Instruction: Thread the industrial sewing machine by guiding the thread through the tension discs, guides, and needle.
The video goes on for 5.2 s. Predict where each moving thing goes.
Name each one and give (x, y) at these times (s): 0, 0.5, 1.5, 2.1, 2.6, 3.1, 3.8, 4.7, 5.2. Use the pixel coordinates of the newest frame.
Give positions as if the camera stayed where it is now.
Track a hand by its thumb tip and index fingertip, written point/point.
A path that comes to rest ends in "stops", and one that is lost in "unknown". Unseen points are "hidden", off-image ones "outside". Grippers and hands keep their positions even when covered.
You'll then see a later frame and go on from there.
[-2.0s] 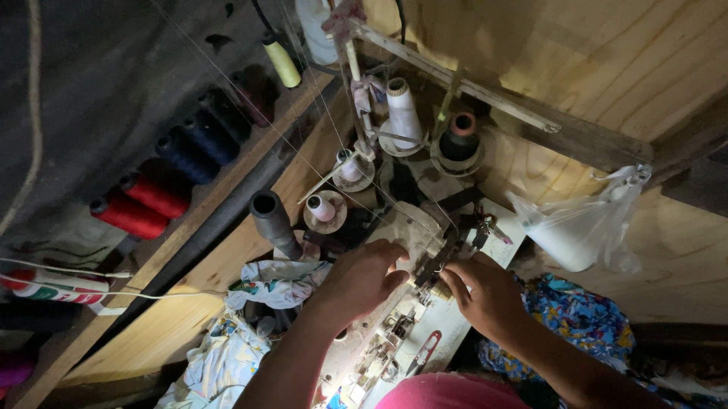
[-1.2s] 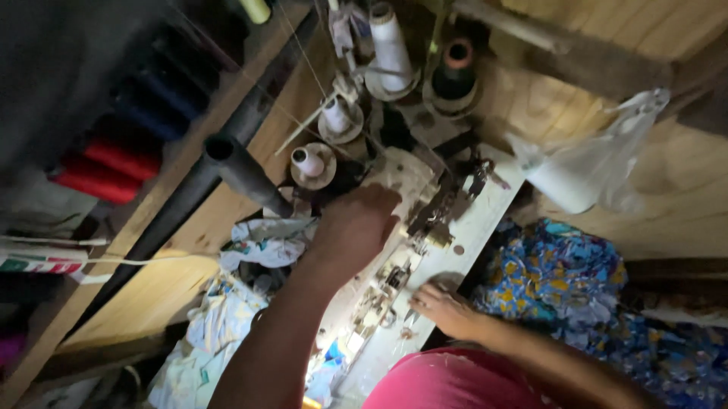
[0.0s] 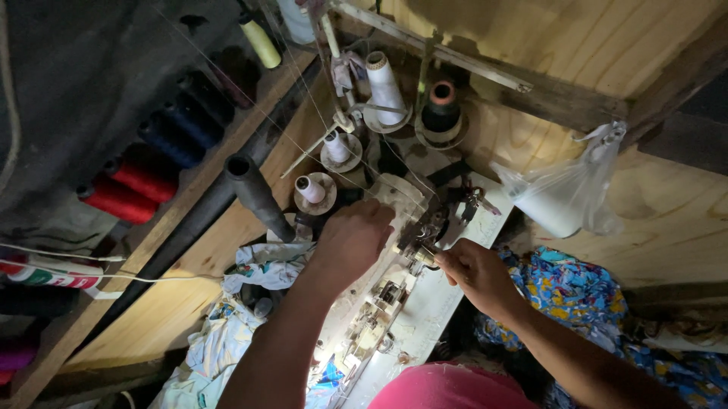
small thread snips: (437, 257) (453, 286) (463, 241) (451, 227) (464, 260) hidden hidden (465, 281) (454, 261)
strand of white thread: (409, 233) (438, 261) (430, 261) (415, 248) hidden hidden hidden (425, 280) (418, 260)
left hand: (394, 222)/(381, 233) (435, 267)/(437, 264) (417, 265)/(405, 285) (392, 266)/(402, 279) (439, 327)/(430, 333) (399, 297)/(425, 302) (430, 304)/(453, 277) (414, 273)/(415, 279) (407, 255)/(407, 278)
right hand: (441, 253)/(449, 276) (456, 292)/(461, 302) (449, 257)/(452, 252) (432, 242)/(450, 245) (462, 289)/(437, 288) (488, 319)/(474, 320) (545, 257)/(530, 236) (438, 286)/(432, 288) (431, 271)/(424, 270)

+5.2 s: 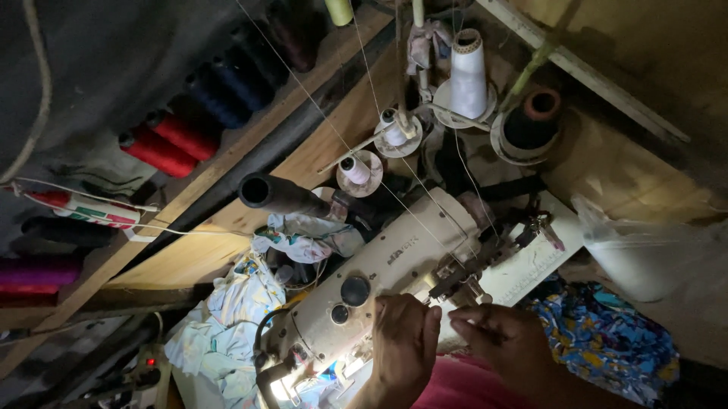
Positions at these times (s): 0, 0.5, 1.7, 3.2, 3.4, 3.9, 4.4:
small thread snips: (489, 333) (666, 314) (485, 316) (465, 325) (465, 326) (527, 353) outside
strand of white thread: (446, 311) (512, 298) (440, 298) (437, 299) (437, 299) (467, 313) (434, 404)
left hand: (434, 309)/(427, 331) (432, 311)/(424, 334) (430, 309)/(426, 306) stops
right hand: (458, 324)/(450, 318) (620, 295)/(617, 279) (457, 307)/(453, 292) (460, 317)/(451, 297) (459, 318)/(449, 294) (490, 335)/(483, 310) outside

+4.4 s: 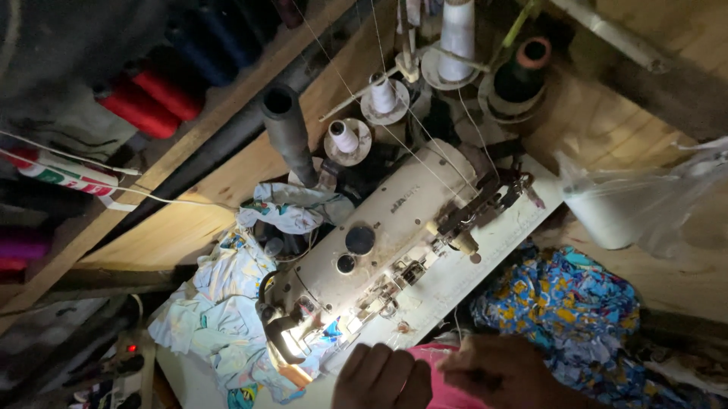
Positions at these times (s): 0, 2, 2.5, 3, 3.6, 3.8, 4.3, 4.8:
small thread snips: (483, 381) (450, 306) (452, 296) (452, 295) (455, 283) (455, 281) (465, 276) (453, 364)
strand of white thread: (457, 327) hidden hidden (436, 258) (443, 254) (443, 263) (439, 279) hidden
right hand: (446, 373)/(441, 367) (443, 311)/(430, 283) (440, 293)/(433, 278) (438, 290)/(431, 274) (441, 272)/(444, 279) (438, 274)/(439, 272) (444, 272)/(433, 253) (425, 369)/(410, 336)

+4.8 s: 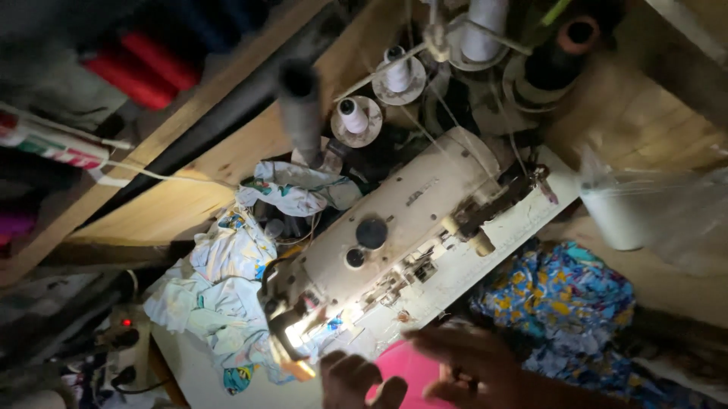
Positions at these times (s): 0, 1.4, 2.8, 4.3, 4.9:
small thread snips: (462, 378) (437, 270) (437, 290) (429, 292) (426, 296)
strand of white thread: hidden (398, 321) (402, 279) (385, 294) (382, 296)
left hand: (394, 373)/(387, 379) (389, 356)/(393, 362) (403, 294)/(390, 287) (373, 313)/(368, 303) (374, 312)/(368, 300)
right hand: (432, 381)/(417, 345) (414, 279)/(418, 287) (417, 293)/(416, 279) (406, 293)/(403, 285) (402, 296)/(397, 288)

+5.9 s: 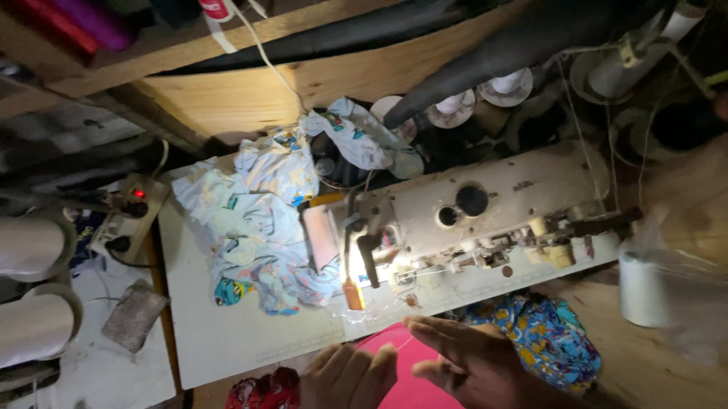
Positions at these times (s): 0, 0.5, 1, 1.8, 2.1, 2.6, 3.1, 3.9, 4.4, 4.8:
small thread snips: (455, 367) (411, 342) (452, 299) (432, 287) (431, 286) (431, 287) (436, 292) (436, 292) (417, 281) (450, 282)
strand of white thread: (404, 342) (391, 338) (402, 286) (399, 284) (400, 282) (400, 281) (397, 284) (396, 283) (391, 278) (411, 265)
left hand: (392, 353)/(389, 356) (382, 346)/(377, 350) (370, 316)/(351, 333) (393, 293)/(365, 309) (377, 294)/(391, 286) (374, 293)/(390, 285) (373, 292)/(370, 308) (381, 286)/(360, 299) (388, 283)/(375, 297) (340, 291)/(343, 302)
right hand: (414, 373)/(414, 328) (404, 351)/(401, 335) (429, 293)/(424, 288) (418, 287)/(417, 285) (415, 285)/(415, 286) (415, 286)/(414, 277) (416, 290)/(415, 276) (419, 290)/(415, 271) (401, 281)/(401, 282) (424, 279)/(421, 266)

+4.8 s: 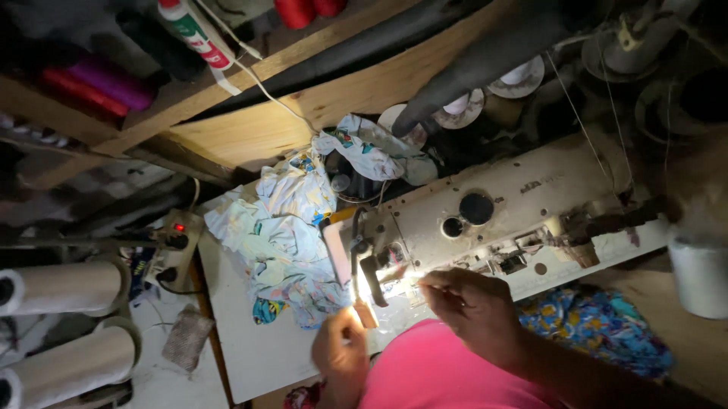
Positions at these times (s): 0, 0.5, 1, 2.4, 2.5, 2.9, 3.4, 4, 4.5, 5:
small thread snips: (450, 295) (403, 290) (402, 292) (409, 348) (396, 342) (392, 358) (388, 374) (384, 403) (400, 371) hidden
strand of white thread: (409, 282) (386, 275) (371, 279) (374, 326) (373, 334) (371, 341) (359, 336) (361, 324) (367, 307) hidden
left hand: (351, 309)/(355, 319) (376, 298)/(376, 288) (352, 292)/(356, 283) (332, 331)/(326, 342) (368, 334)/(365, 346) (369, 333)/(359, 330) (354, 311)/(338, 321) (353, 310)/(341, 328) (383, 322)/(348, 324) (402, 355)/(412, 352)
right hand: (425, 294)/(419, 282) (406, 294)/(405, 280) (407, 302)/(409, 287) (387, 356)/(391, 344) (375, 353)/(393, 349) (382, 354)/(370, 349) (382, 371)/(370, 361) (370, 406)/(370, 394) (405, 369)/(393, 376) (411, 358)/(410, 358)

